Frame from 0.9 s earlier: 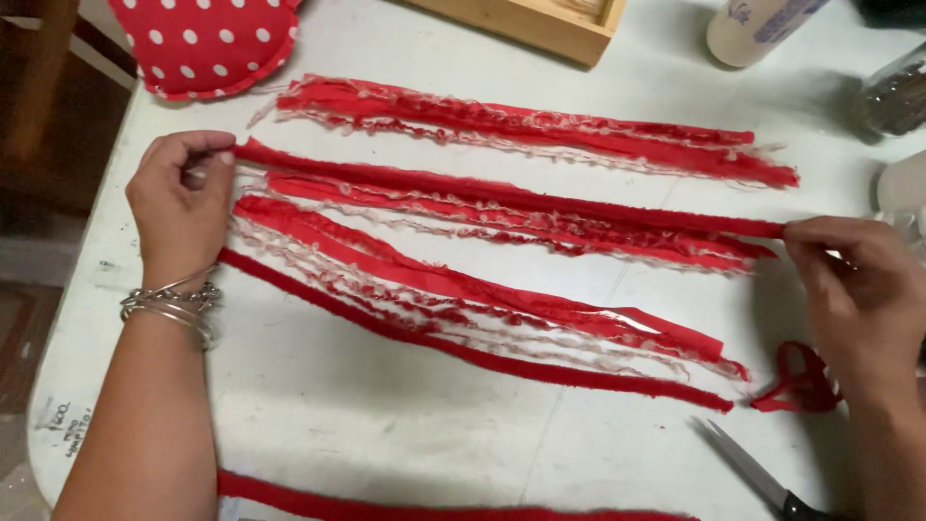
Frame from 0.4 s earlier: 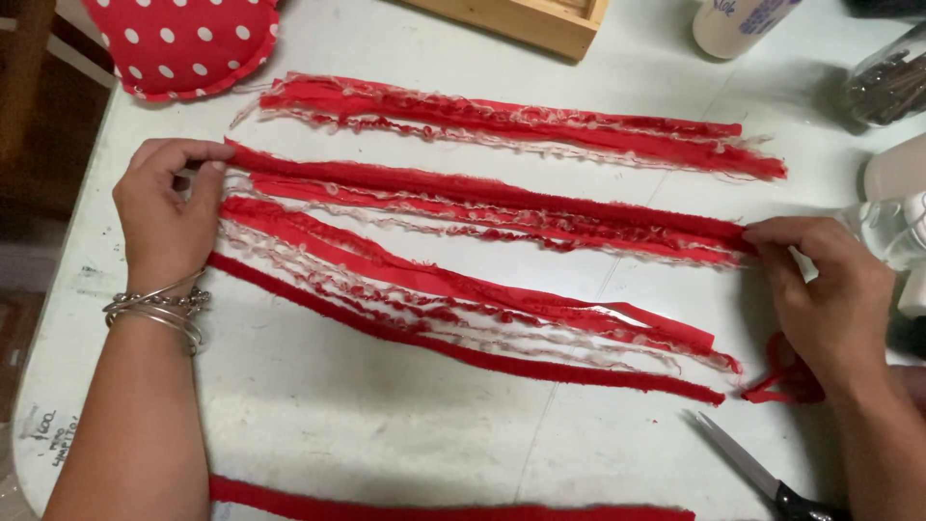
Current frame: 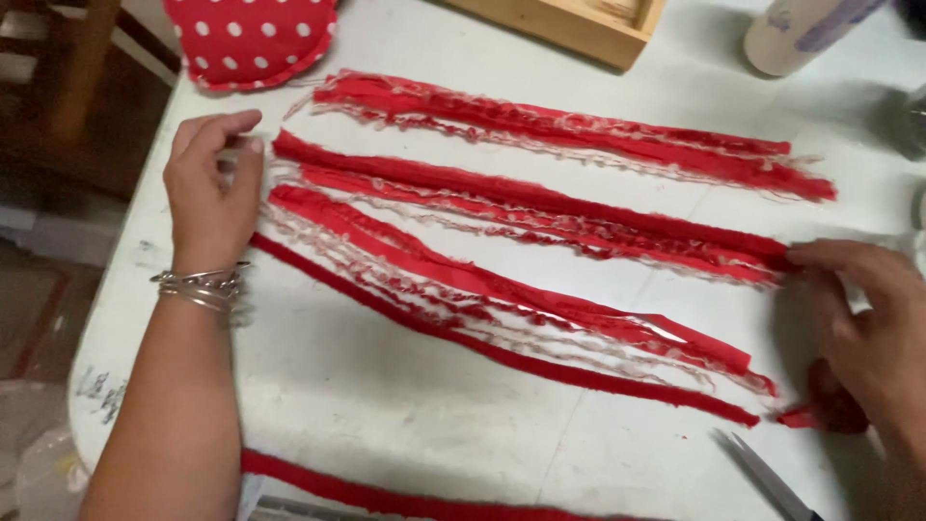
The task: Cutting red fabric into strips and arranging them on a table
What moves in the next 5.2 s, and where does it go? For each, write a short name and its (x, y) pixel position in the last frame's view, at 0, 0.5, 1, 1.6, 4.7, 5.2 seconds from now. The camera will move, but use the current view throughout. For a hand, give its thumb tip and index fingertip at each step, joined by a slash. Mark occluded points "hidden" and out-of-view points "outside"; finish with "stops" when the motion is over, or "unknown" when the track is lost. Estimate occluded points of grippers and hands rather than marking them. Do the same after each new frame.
narrow dark red fabric strip: (524, 194) (419, 225) stops
narrow dark red fabric strip: (449, 508) (449, 508) (449, 508) (603, 451) hidden hidden
left hand: (254, 144)/(259, 118) (292, 290)/(304, 260) (312, 239)/(311, 213) outside/(553, 515) (393, 437)/(391, 432) (390, 417)/(391, 414)
right hand: (815, 276)/(796, 252) (729, 428)/(730, 393) outside/(674, 483) (776, 460)/(777, 443) unknown

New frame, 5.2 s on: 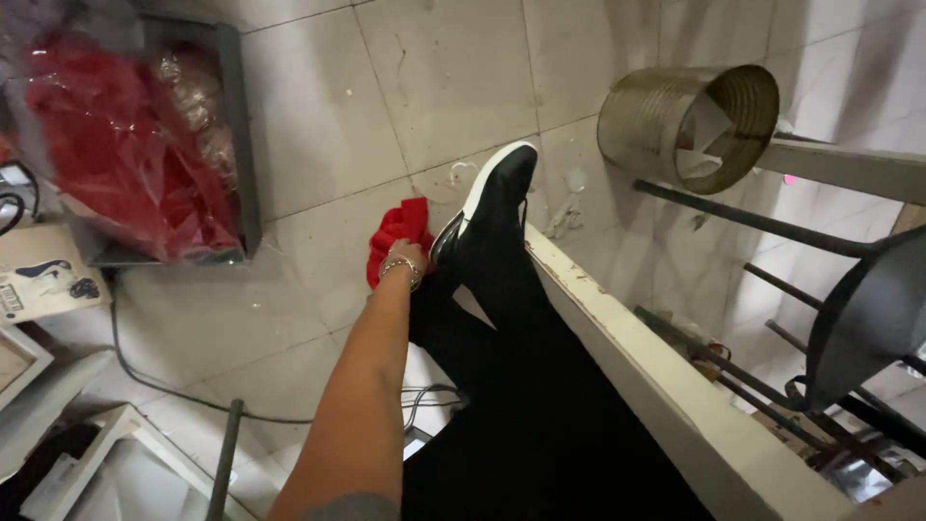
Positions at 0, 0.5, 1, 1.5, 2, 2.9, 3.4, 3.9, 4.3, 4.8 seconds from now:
wide red fleece band: (401, 236) (431, 231) hidden outside outside outside outside hidden hidden outside
left hand: (426, 258)/(421, 248) (418, 239)/(404, 236) unknown

